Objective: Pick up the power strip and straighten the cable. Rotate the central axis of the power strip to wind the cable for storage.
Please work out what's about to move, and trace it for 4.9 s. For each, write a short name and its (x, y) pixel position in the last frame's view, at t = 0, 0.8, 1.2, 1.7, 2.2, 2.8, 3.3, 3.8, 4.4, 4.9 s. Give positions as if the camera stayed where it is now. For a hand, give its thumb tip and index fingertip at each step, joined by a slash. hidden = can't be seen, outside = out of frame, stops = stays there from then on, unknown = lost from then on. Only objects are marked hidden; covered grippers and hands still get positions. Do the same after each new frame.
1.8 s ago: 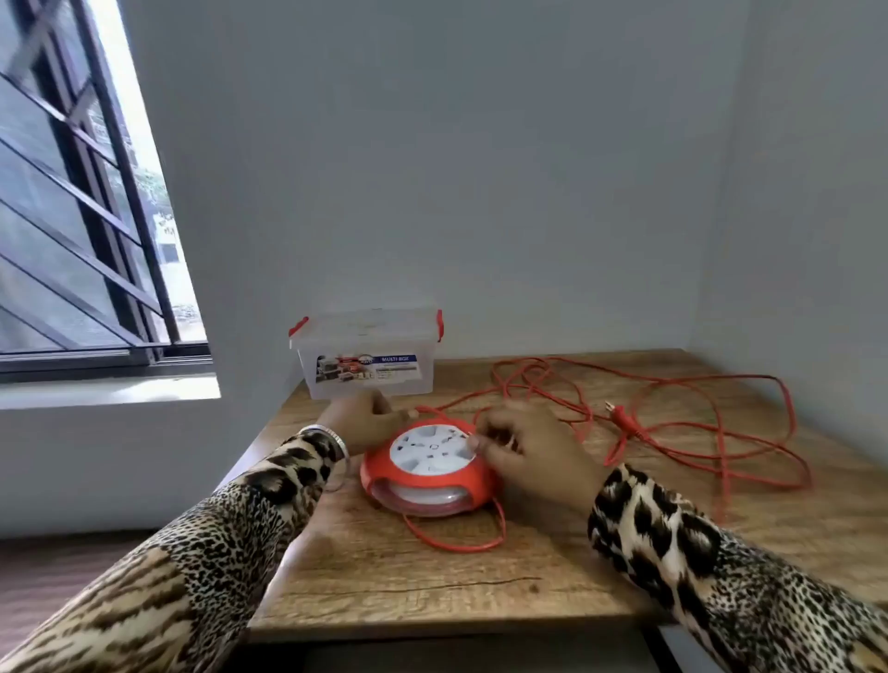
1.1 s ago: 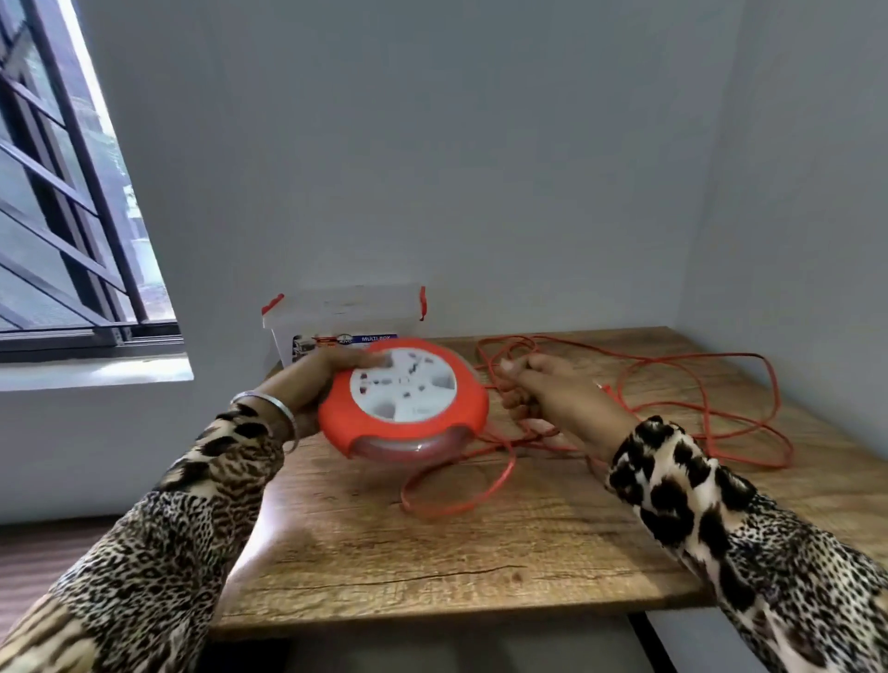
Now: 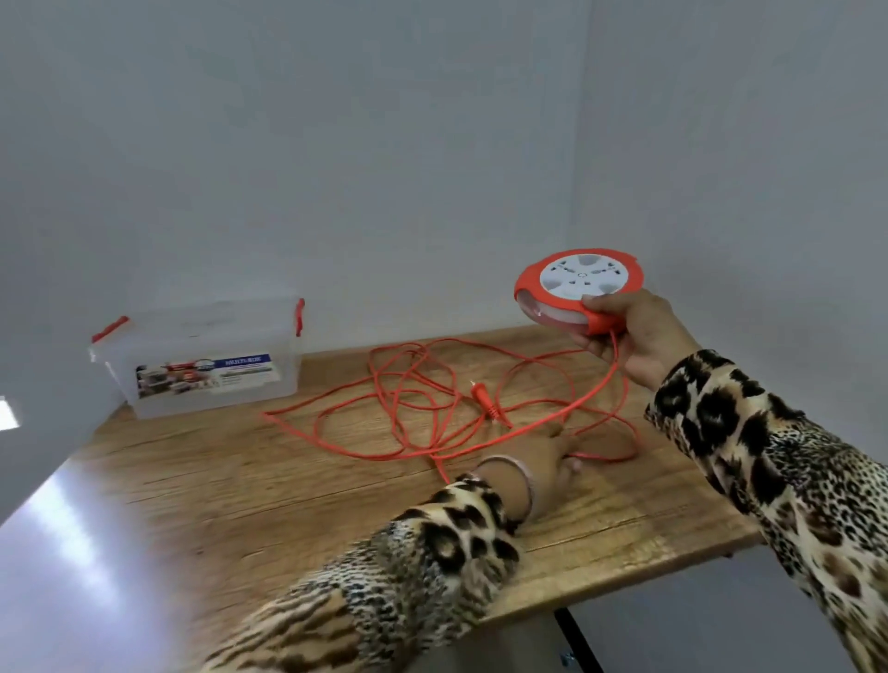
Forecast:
round red and white power strip reel with red cable: (580, 287) (460, 327) (468, 322) (445, 344) (437, 340) (399, 342) (415, 355) (422, 348) (395, 359) (402, 339)
left hand: (573, 463)/(575, 444) (363, 452)/(354, 443) (462, 561)/(482, 514) (244, 461)/(252, 450) (467, 403)/(470, 416) (362, 353)/(368, 349) (381, 358)/(386, 342) (396, 368)/(394, 341) (356, 343)/(373, 335) (376, 345)/(370, 319)
right hand: (580, 299)/(602, 292) (465, 341)/(477, 329) (485, 324)/(491, 322) (441, 366)/(451, 354) (447, 352)/(439, 350) (452, 358)/(477, 308) (417, 383)/(405, 331) (423, 361)/(402, 365) (426, 387)/(376, 364) (390, 343)/(416, 313)

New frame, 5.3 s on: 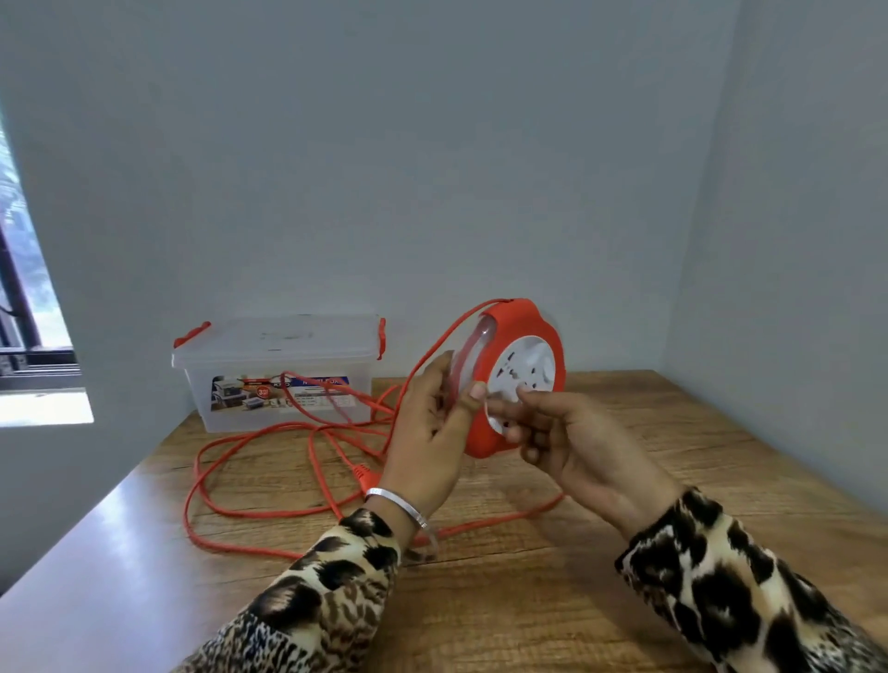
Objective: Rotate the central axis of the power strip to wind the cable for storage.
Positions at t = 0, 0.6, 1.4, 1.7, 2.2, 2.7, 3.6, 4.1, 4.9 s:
round red and white power strip reel with red cable: (511, 376) (505, 407) (503, 390) (487, 423) (523, 398) (503, 397) (520, 399) (553, 393) (596, 382)
left hand: (478, 378)/(473, 352) (474, 391)/(481, 369) (451, 377)/(468, 368) (447, 384)/(466, 384) (487, 391)/(487, 367) (467, 384)/(471, 366) (488, 394)/(479, 366) (548, 426)/(522, 391) (448, 461)/(417, 446)
right hand: (518, 395)/(504, 402) (517, 444)/(493, 388) (533, 410)/(525, 403) (524, 453)/(473, 429) (510, 399)/(543, 363) (522, 429)/(522, 422) (517, 433)/(511, 376) (549, 397)/(566, 369) (586, 383)/(612, 344)

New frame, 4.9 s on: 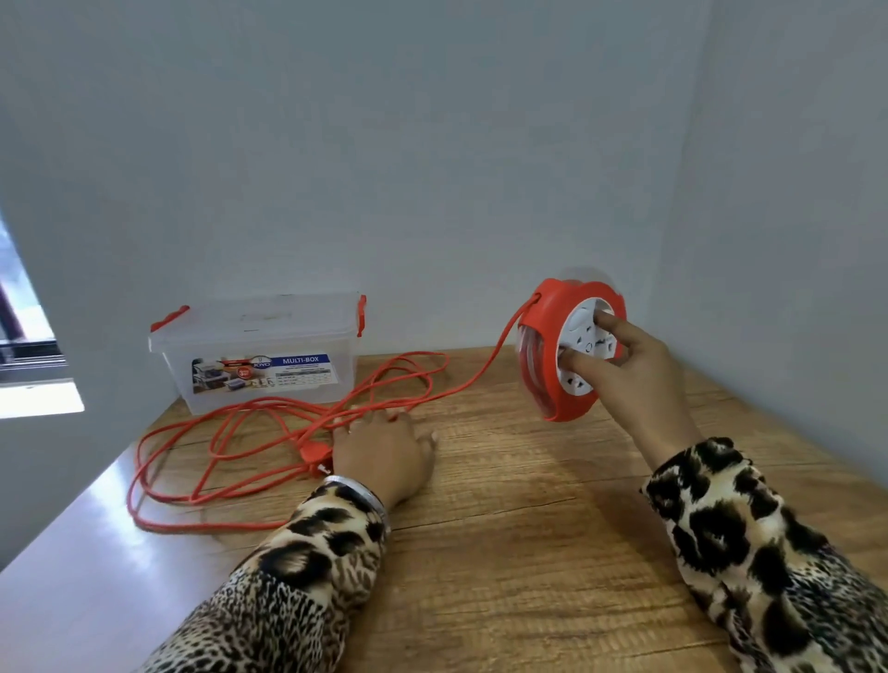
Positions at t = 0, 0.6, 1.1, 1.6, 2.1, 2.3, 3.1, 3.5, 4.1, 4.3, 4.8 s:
round red and white power strip reel with red cable: (572, 347) (522, 363) (493, 376) (507, 375) (503, 371) (500, 372) (512, 371) (507, 369) (512, 372) stops
left hand: (431, 431)/(402, 419) (509, 400)/(499, 371) (461, 380)/(455, 354) (475, 385)/(460, 349) (474, 386)/(466, 348) (466, 381)/(463, 350) (479, 386)/(464, 344) (477, 383)/(466, 353) (481, 386)/(470, 351) (484, 392)/(473, 352) (487, 394)/(474, 356)
right hand: (560, 348)/(588, 310) (521, 357)/(542, 333) (521, 408)/(486, 354) (492, 380)/(524, 336) (504, 394)/(490, 402) (525, 401)/(516, 380) (500, 381)/(531, 344) (500, 395)/(494, 399) (530, 409)/(495, 369) (506, 397)/(512, 339) (512, 393)/(505, 386)

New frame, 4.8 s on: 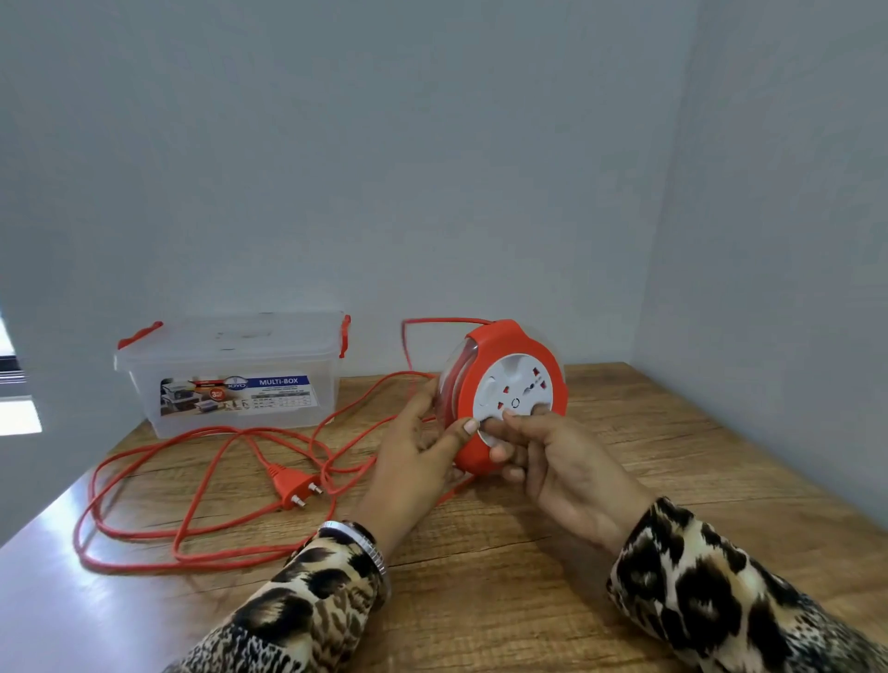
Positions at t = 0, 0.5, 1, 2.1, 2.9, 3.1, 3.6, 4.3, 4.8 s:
left hand: (473, 421)/(460, 381) (469, 417)/(457, 378) (476, 421)/(462, 381) (466, 406)/(466, 373) (481, 417)/(468, 377) (480, 413)/(468, 380) (470, 412)/(459, 379) (458, 410)/(449, 362) (466, 415)/(446, 365)
right hand: (499, 420)/(492, 413) (534, 439)/(485, 420) (497, 425)/(509, 365) (542, 451)/(489, 421) (502, 413)/(536, 376) (505, 419)/(525, 391) (516, 423)/(533, 400) (538, 436)/(488, 426) (503, 430)/(495, 371)

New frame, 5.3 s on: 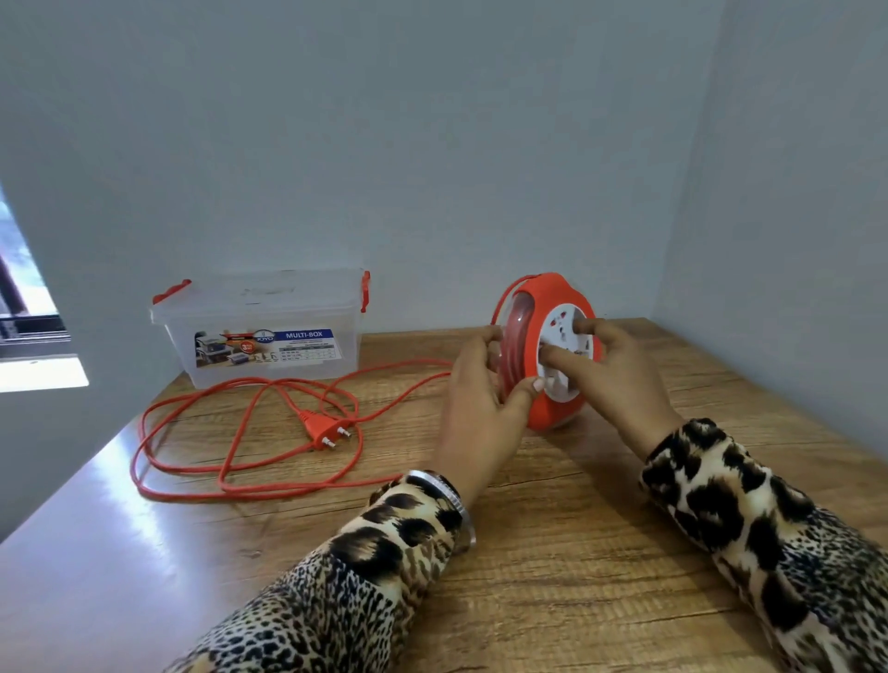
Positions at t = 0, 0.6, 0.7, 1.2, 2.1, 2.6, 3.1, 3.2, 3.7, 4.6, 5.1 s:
round red and white power strip reel with red cable: (547, 350) (590, 363) (586, 376) (569, 390) (574, 397) (574, 397) (574, 397) (574, 397) (574, 397) (574, 397) (567, 392)
left hand: (544, 381)/(514, 329) (436, 423)/(451, 424) (428, 425)/(439, 421) (427, 386)/(434, 390) (182, 302)/(184, 309) (207, 108)/(213, 133) (273, 233)/(285, 246) (259, 170)/(273, 183) (233, 307)/(258, 314) (164, 372)/(161, 376) (505, 393)/(510, 398)
right hand: (545, 347)/(565, 320) (588, 362)/(590, 322) (579, 367)/(587, 343) (566, 374)/(576, 354) (513, 316)/(526, 299) (292, 312)/(304, 327) (304, 153)/(299, 159) (276, 232)/(270, 240) (310, 111)/(302, 129) (369, 399)/(388, 417) (525, 363)/(545, 339)

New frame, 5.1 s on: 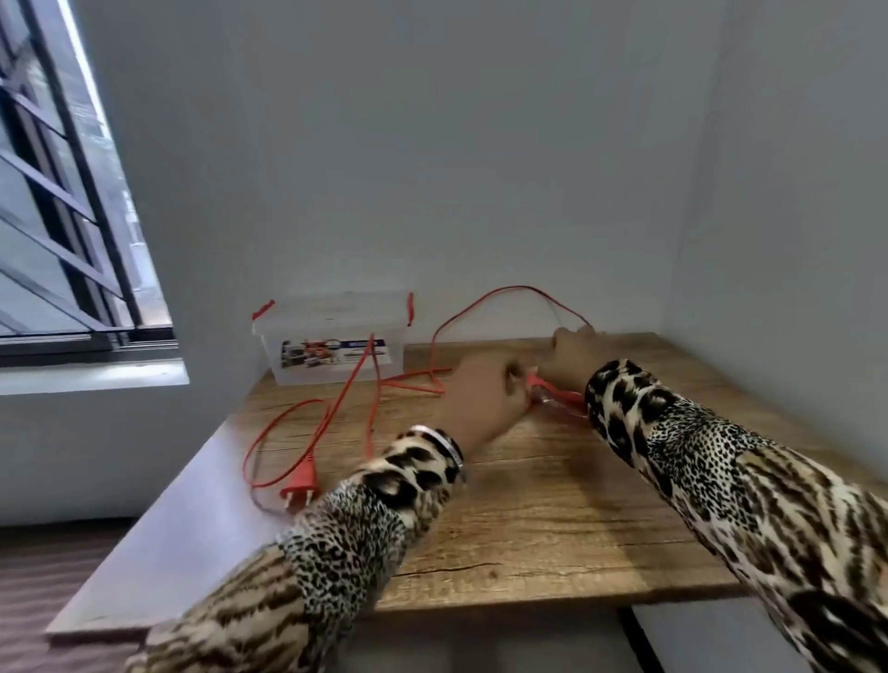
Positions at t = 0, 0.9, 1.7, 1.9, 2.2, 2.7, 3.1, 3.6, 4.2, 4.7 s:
round red and white power strip reel with red cable: (569, 387) (538, 358) (523, 354) (522, 355) (526, 352) (532, 351) (530, 350) (514, 355) (519, 354) (540, 349)
left hand: (521, 387)/(526, 392) (518, 373)/(499, 358) (501, 362)/(487, 324) (501, 362)/(488, 323) (507, 363)/(489, 321) (515, 364)/(495, 318) (513, 361)/(493, 319) (490, 355)/(477, 332) (493, 356)/(425, 310) (526, 359)/(461, 303)
right hand: (540, 368)/(558, 349) (563, 339)/(584, 324) (551, 383)/(508, 353) (539, 375)/(511, 344) (525, 369)/(526, 321) (528, 347)/(553, 335) (538, 358)/(521, 364) (550, 369)/(516, 355) (542, 382)/(504, 356) (531, 348)/(563, 328)

